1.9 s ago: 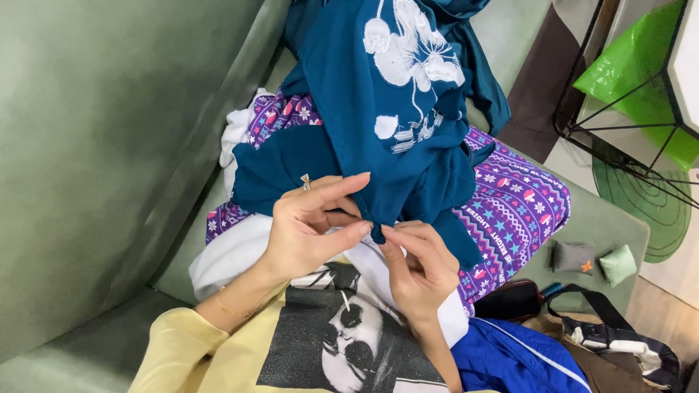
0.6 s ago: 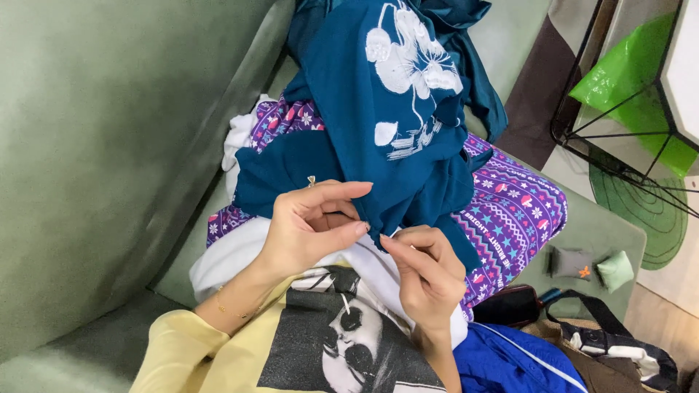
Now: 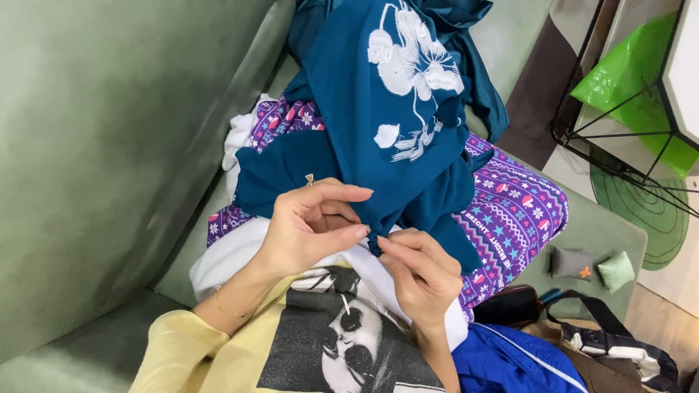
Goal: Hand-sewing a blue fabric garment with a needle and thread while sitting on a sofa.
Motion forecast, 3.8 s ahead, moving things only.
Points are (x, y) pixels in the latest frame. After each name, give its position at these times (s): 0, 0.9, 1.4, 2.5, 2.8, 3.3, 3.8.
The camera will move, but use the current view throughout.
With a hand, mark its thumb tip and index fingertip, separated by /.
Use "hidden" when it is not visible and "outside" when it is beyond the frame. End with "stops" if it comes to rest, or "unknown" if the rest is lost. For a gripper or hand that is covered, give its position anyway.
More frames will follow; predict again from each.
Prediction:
sewing needle with thread: (378, 236) (380, 224) (378, 224) (378, 229) (379, 224) (387, 200) (425, 161)
left hand: (367, 234)/(367, 196) (363, 218)/(364, 194) (363, 222)/(362, 195) (367, 232)/(368, 191) (374, 232)/(375, 199) (371, 214)/(378, 188) (360, 208)/(369, 172)
right hand: (380, 249)/(381, 242) (387, 238)/(383, 229) (382, 240)/(380, 228) (385, 230)/(378, 235) (387, 221)/(379, 228) (389, 203)/(394, 200) (428, 150)/(433, 163)

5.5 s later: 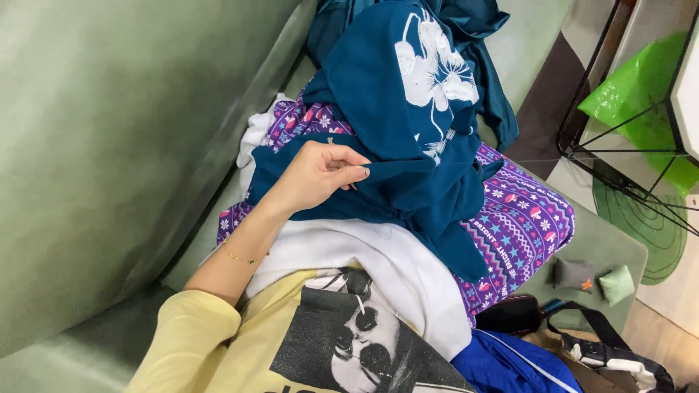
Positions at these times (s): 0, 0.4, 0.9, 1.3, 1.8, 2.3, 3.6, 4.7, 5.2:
teal garment with white flower embroidery: (393, 142) (392, 143) (391, 143) (391, 143) (392, 139) (392, 139) (388, 133) (389, 132) (394, 124)
sewing needle with thread: hidden hidden hidden hidden (464, 228) (398, 223) (424, 263) (416, 246) (387, 220)
left hand: (367, 172)/(370, 162) (363, 170)/(365, 161) (362, 169)/(365, 160) (362, 168)/(365, 160) (382, 199)/(375, 201) (387, 213)/(379, 202) (386, 183)/(385, 184) (369, 188)/(376, 170) (370, 204)/(374, 184)
right hand: outside/(694, 167) (673, 193)/(667, 196) (652, 220)/(646, 222) unknown

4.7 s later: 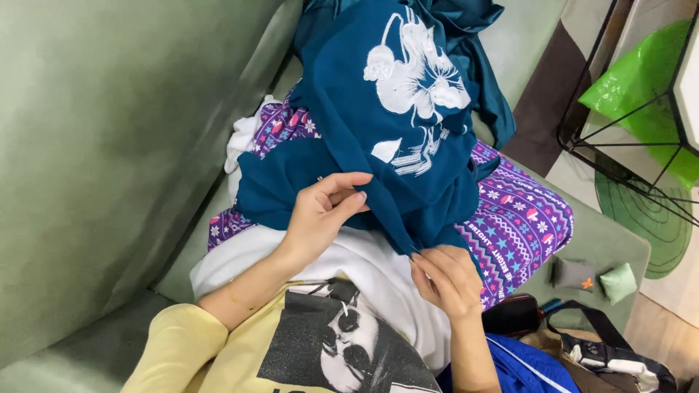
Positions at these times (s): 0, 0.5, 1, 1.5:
sewing needle with thread: (413, 254) (380, 229) (373, 218) (374, 218)
left hand: (363, 195)/(370, 175) (363, 213)/(367, 192) (364, 221)/(368, 195) (365, 220)/(368, 195)
right hand: (412, 258)/(414, 256) (390, 230)/(393, 234) (381, 232)/(383, 223) (384, 232)/(382, 222)

